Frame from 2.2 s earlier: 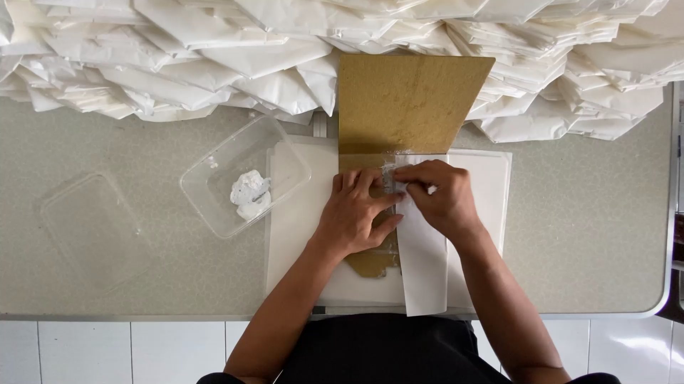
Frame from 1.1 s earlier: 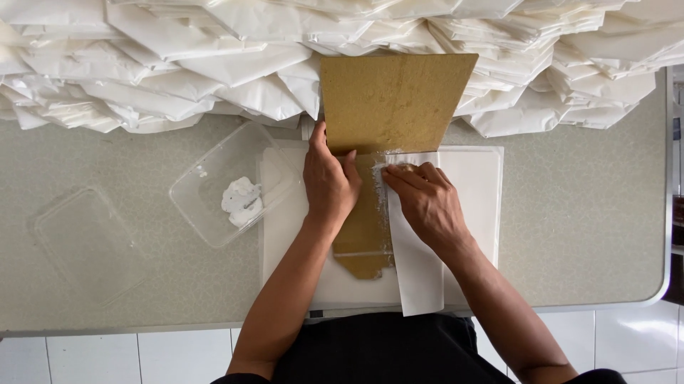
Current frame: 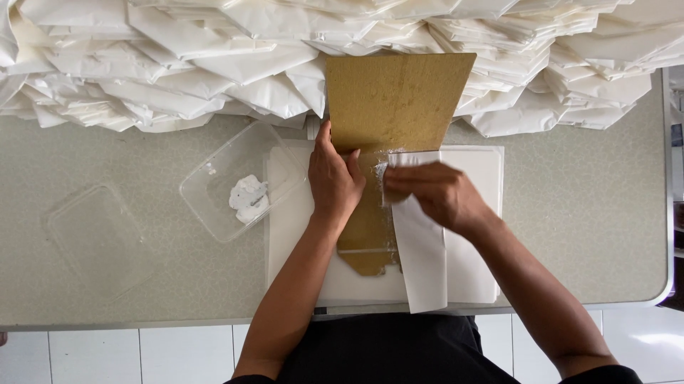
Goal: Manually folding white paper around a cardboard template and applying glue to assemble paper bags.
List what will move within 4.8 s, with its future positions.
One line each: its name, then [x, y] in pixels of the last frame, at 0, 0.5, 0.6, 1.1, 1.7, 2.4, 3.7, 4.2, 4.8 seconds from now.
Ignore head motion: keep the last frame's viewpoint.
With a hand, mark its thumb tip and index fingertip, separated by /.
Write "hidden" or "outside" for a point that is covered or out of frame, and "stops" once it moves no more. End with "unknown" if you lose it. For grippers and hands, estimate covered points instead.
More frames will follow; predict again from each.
small brown cardboard glue spreader: [392, 193] [396, 245] [396, 245] [390, 212] [391, 188] [399, 286] [251, 163] [325, 198] [400, 171]
right hand: [411, 183]/[389, 188] [402, 237]/[402, 248] [399, 235]/[400, 247] [394, 209]/[395, 220] [411, 181]/[388, 186] [399, 280]/[403, 291] [248, 180]/[245, 186] [344, 198]/[331, 196] [403, 181]/[387, 182]

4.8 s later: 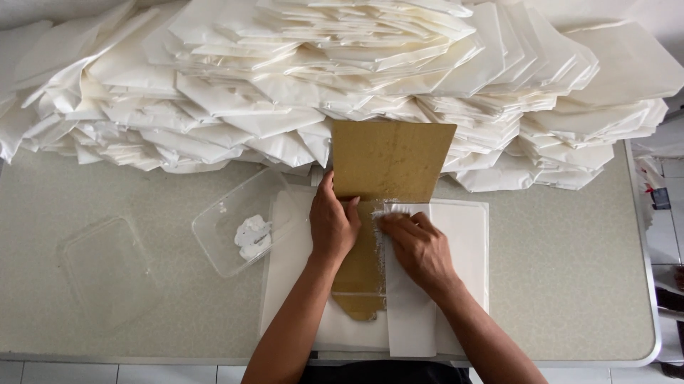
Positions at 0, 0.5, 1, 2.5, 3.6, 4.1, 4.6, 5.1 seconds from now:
small brown cardboard glue spreader: [393, 218] [393, 221] [394, 224] [394, 274] [373, 261] [268, 229] stops
left hand: [357, 198]/[332, 171] [356, 198]/[332, 171] [357, 197]/[333, 171] [358, 197]/[333, 171] [357, 198]/[333, 172] [349, 200]/[299, 197] [352, 197]/[331, 169] [358, 202]/[333, 168]
right hand: [396, 226]/[382, 227] [397, 231]/[385, 234] [403, 224]/[393, 234] [396, 279]/[400, 288] [392, 257]/[378, 264] [315, 236]/[304, 236] [409, 210]/[414, 205] [357, 221]/[357, 217]

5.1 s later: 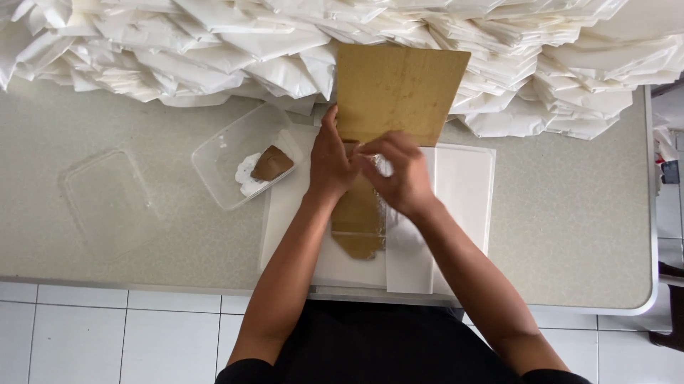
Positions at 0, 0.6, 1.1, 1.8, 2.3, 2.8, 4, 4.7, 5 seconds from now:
small brown cardboard glue spreader: [271, 164] [262, 173] [265, 175] [340, 156] [396, 192] [396, 193] [393, 262] [388, 265] [380, 301]
right hand: [358, 158]/[357, 152] [263, 182]/[288, 159] [284, 165]/[291, 150] [344, 165]/[356, 149] [417, 215]/[401, 191] [405, 203]/[392, 201] [393, 269]/[375, 266] [383, 283]/[372, 278] [387, 301]/[371, 299]

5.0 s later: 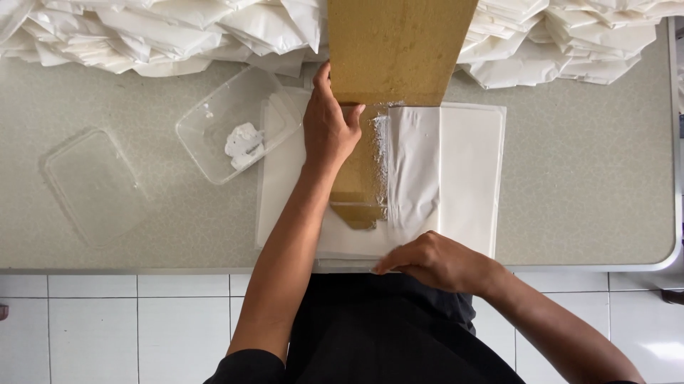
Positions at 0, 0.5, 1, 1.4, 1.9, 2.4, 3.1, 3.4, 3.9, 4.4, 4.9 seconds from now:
small brown cardboard glue spreader: [385, 268] [239, 119] [222, 106] stops
white paper sheet: [414, 183] [414, 183] [414, 183] [414, 183] [414, 183] [414, 183] [414, 183] [410, 174] [410, 169] [409, 163] [412, 169]
clear plastic glue tub: [237, 125] [237, 125] [237, 125] [209, 126] [197, 129] stops
left hand: [362, 107]/[330, 67] [364, 118]/[326, 77] [362, 103]/[327, 68] [323, 84]/[311, 65] [316, 135]/[292, 91] [314, 137]/[300, 113] [318, 138]/[305, 113] [318, 139]/[293, 110] [332, 152]/[306, 113] [316, 158]/[263, 115] [289, 160]/[260, 127]
right hand: [393, 270]/[376, 270] [264, 130]/[262, 143] [342, 127]/[335, 127] [446, 79]/[459, 66] [435, 76]/[437, 79] [463, 63]/[451, 64] [443, 72]/[441, 77] [448, 70]/[446, 79] [457, 65]/[448, 72] [428, 83]/[453, 66] [431, 86]/[446, 94]

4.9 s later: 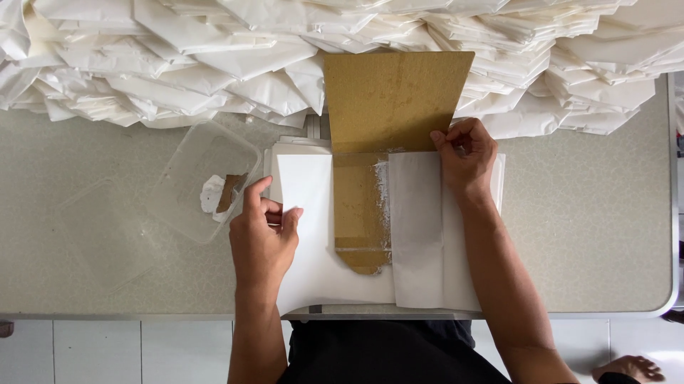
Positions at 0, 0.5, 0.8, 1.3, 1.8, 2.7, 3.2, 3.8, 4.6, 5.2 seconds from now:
left hand: [295, 213]/[267, 181] [316, 205]/[301, 200] [369, 201]/[356, 207] [392, 196]/[386, 205] [370, 189]/[369, 205] [362, 187]/[361, 201] [361, 186]/[362, 200] [362, 188]/[363, 202] [368, 189]/[367, 202] [388, 194]/[381, 210]
right hand: [435, 133]/[450, 142] [423, 156]/[436, 136] [424, 155]/[430, 144] [421, 156]/[430, 148] [414, 159]/[428, 151] [417, 159]/[424, 164] [437, 175]/[428, 171] [426, 162]/[424, 154] [434, 145]/[436, 141] [437, 145]/[432, 148]

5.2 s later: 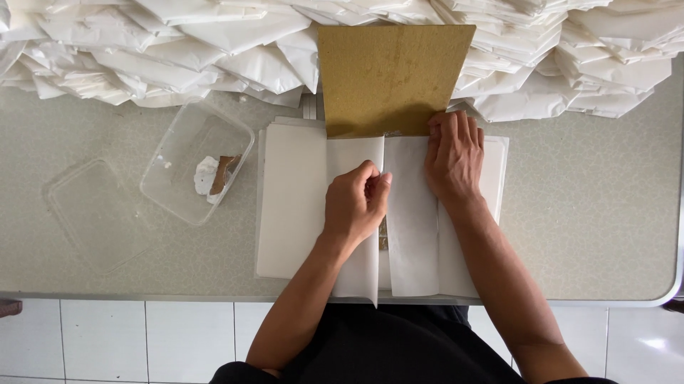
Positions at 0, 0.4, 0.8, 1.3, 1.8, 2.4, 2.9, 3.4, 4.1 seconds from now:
white paper sheet: [404, 217] [403, 218] [402, 218] [405, 218] [405, 221] [390, 216] stops
left hand: [386, 177]/[379, 193] [391, 177]/[386, 189] [381, 174]/[377, 192] [394, 175]/[388, 186] [395, 173]/[388, 181] [363, 200]/[375, 192] [408, 253]/[376, 236] [385, 246]/[380, 246] [387, 242]/[383, 243]
right hand: [438, 126]/[433, 129] [437, 126]/[434, 130] [428, 130]/[433, 128] [425, 131]/[433, 128] [424, 131]/[433, 129] [426, 132]/[434, 130] [433, 155]/[437, 146] [418, 219]/[415, 190] [415, 221]/[401, 198]

